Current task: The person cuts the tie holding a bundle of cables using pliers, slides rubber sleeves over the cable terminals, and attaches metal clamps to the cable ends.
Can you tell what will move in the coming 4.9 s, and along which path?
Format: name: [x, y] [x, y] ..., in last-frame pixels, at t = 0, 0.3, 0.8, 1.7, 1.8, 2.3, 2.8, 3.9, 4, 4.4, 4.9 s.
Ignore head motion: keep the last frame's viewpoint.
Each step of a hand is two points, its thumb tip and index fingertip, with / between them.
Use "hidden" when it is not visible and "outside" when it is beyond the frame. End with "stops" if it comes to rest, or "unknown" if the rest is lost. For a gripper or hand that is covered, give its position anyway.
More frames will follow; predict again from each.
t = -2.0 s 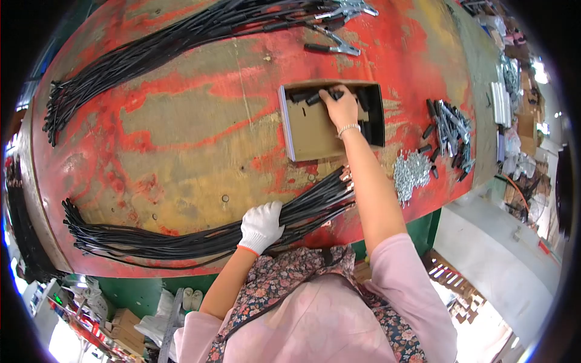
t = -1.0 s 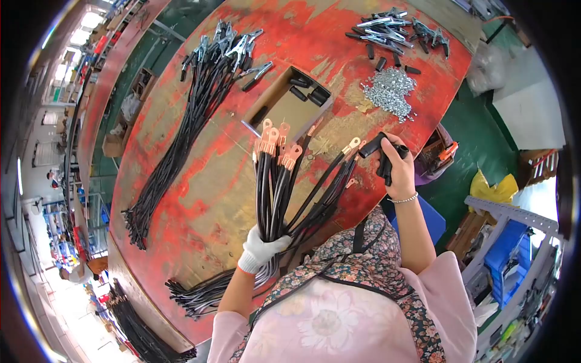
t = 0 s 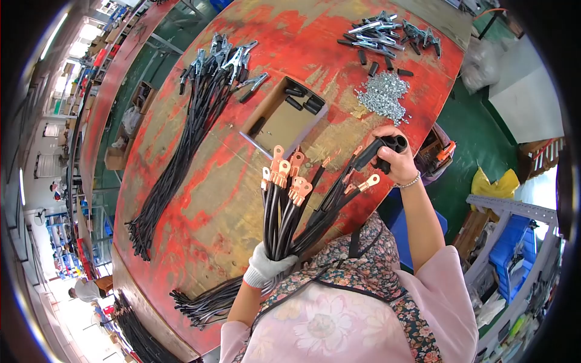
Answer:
handful of black rubber sleeves: [381, 151] [358, 154] [345, 189] [371, 147] [363, 153] [365, 154] [355, 162] [350, 137] [353, 136] [363, 138] [357, 151]
left hand: [295, 258]/[288, 244] [292, 254]/[284, 241] [284, 240]/[275, 226] [294, 245]/[286, 238] [295, 245]/[287, 238] [295, 245]/[289, 239] [294, 246]/[290, 239] [295, 246]/[290, 240] stops
right hand: [379, 150]/[373, 134] [345, 160]/[345, 150] [340, 197]/[339, 185] [368, 136]/[364, 127] [362, 142]/[358, 129] [351, 156]/[354, 137] [338, 166]/[346, 149] [364, 118]/[349, 121] [368, 117]/[353, 120] [372, 128]/[363, 119] [352, 140]/[351, 129]

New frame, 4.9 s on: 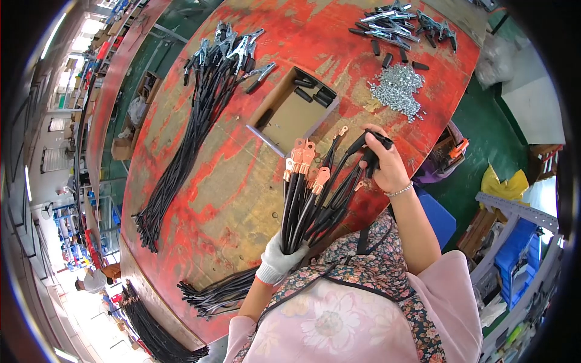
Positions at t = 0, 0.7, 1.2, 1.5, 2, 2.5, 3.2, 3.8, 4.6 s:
handful of black rubber sleeves: [370, 149] [336, 182] [360, 194] [355, 186] [359, 165] [344, 187] [352, 179] [327, 152] [326, 193]
left hand: [306, 246]/[302, 241] [308, 245]/[301, 234] [291, 230]/[282, 220] [299, 234]/[292, 224] [306, 240]/[299, 227] [308, 239]/[299, 224] [297, 239]/[296, 228] [306, 248]/[302, 229] [308, 243]/[302, 228]
right hand: [366, 138]/[364, 126] [319, 197]/[319, 182] [346, 201]/[346, 190] [353, 179]/[348, 171] [362, 152]/[357, 148] [332, 198]/[336, 175] [344, 172]/[338, 160] [325, 151]/[323, 135] [324, 198]/[318, 183]

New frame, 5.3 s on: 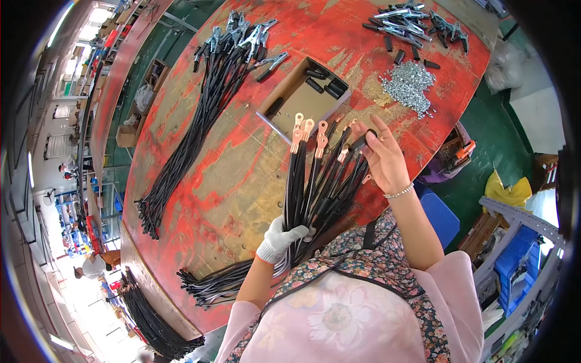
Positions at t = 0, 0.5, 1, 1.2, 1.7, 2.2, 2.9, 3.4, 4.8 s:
bundle of black cables with copper lugs: [287, 238] [286, 241] [267, 274] [270, 270] [270, 271] [272, 249] [279, 239] [278, 241] [275, 242]
handful of black rubber sleeves: [330, 86] [330, 86] [330, 86] [330, 86] [330, 86] [330, 86] [333, 86] [326, 83] [313, 82]
left hand: [305, 229]/[308, 223] [303, 235]/[306, 230] [300, 242]/[304, 233] [302, 239]/[305, 223] [307, 241]/[308, 228] [316, 216]/[305, 206] [322, 211]/[317, 204] stops
right hand: [368, 136]/[368, 118] [370, 132]/[371, 110] [345, 154]/[353, 115] [359, 160]/[362, 135] [336, 196]/[337, 163] [335, 227]/[338, 225] [331, 89]/[330, 85] [325, 88]/[318, 81] [302, 87]/[296, 78]

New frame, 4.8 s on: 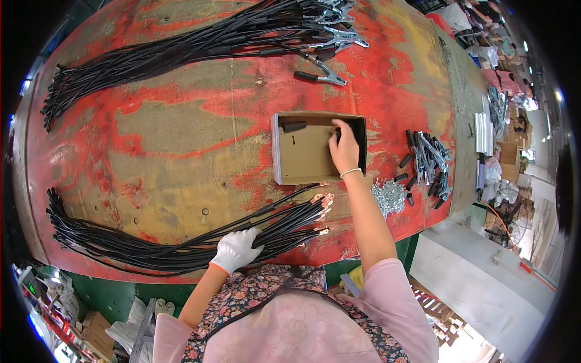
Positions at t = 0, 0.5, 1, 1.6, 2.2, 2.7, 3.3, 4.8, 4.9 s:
bundle of black cables with copper lugs: [200, 251] [207, 256] [222, 271] [239, 280] [234, 270] [238, 271] stops
handful of black rubber sleeves: [341, 136] [346, 129] [363, 245] [354, 268] [342, 250] [360, 248] [356, 272] [340, 255] [344, 248]
left hand: [263, 247]/[256, 233] [263, 250]/[258, 232] [251, 270]/[250, 252] [260, 280]/[260, 266] [260, 260]/[257, 248] [262, 267]/[260, 253] [264, 267]/[261, 254] [264, 267]/[265, 256] [264, 269]/[264, 259]
right hand: [333, 133]/[337, 122] [345, 129]/[348, 124] [377, 235]/[377, 220] [363, 266]/[368, 253] [355, 240]/[346, 232] [379, 241]/[371, 231] [363, 268]/[369, 251] [361, 242]/[353, 237] [367, 239]/[361, 234]

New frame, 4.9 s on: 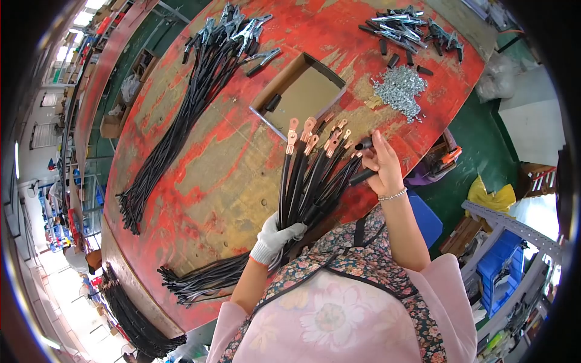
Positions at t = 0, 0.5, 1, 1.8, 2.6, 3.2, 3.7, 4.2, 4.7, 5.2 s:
bundle of black cables with copper lugs: [279, 237] [278, 238] [279, 237] [282, 238] [275, 239] [276, 240] [284, 227] [286, 214] stops
handful of black rubber sleeves: [362, 161] [353, 148] [339, 182] [386, 145] [373, 156] [344, 183] hidden hidden hidden hidden
black rubber sleeve: [425, 71] [425, 71] [425, 71] [425, 71] [425, 71] [425, 71] [425, 71] [421, 60] [411, 58] [402, 52]
left hand: [300, 227]/[301, 218] [298, 230]/[298, 224] [300, 227]/[301, 223] [304, 224]/[303, 217] [304, 225]/[301, 215] [304, 227]/[301, 220] [310, 214]/[306, 208] stops
right hand: [377, 133]/[368, 135] [364, 122]/[359, 118] [323, 182]/[318, 160] [415, 110]/[397, 108] [373, 159]/[367, 143] [342, 193]/[331, 185] [400, 95]/[396, 96] [426, 67]/[420, 57] [418, 62]/[409, 55] [404, 56]/[398, 45]

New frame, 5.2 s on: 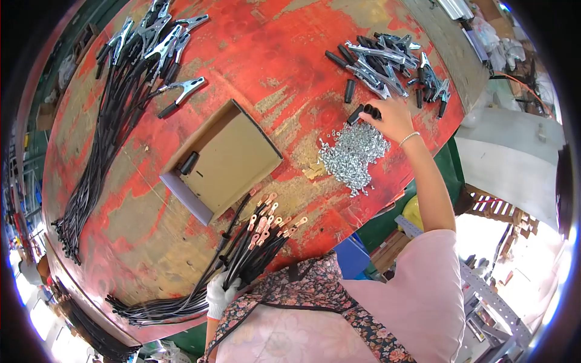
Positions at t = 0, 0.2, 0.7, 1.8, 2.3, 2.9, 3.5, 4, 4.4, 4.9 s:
bundle of black cables with copper lugs: [216, 289] [216, 288] [215, 286] [197, 305] [198, 311] [201, 318] [205, 308] stops
black rubber sleeve: [372, 112] [384, 104] [370, 91] hidden hidden hidden hidden hidden hidden hidden
black rubber sleeve: [355, 114] [355, 114] [367, 102] hidden hidden hidden hidden hidden hidden hidden
handful of black rubber sleeves: [189, 163] [189, 163] [189, 163] [185, 168] [299, 225] [289, 254] [260, 271] [285, 264] [300, 254] [288, 274]
left hand: [237, 282]/[232, 275] [236, 282]/[232, 274] [236, 281]/[232, 274] [235, 293]/[229, 278] [227, 303]/[222, 292] [225, 312]/[218, 306] [225, 299]/[219, 291] [219, 301]/[217, 292] stops
right hand: [373, 114]/[370, 97] [371, 105]/[377, 95] [360, 94]/[364, 88] [186, 173]/[183, 170] [283, 232]/[281, 207] [287, 252]/[287, 245] [241, 278]/[246, 260] [276, 264]/[273, 251] [307, 251]/[301, 243] [276, 281]/[274, 263]

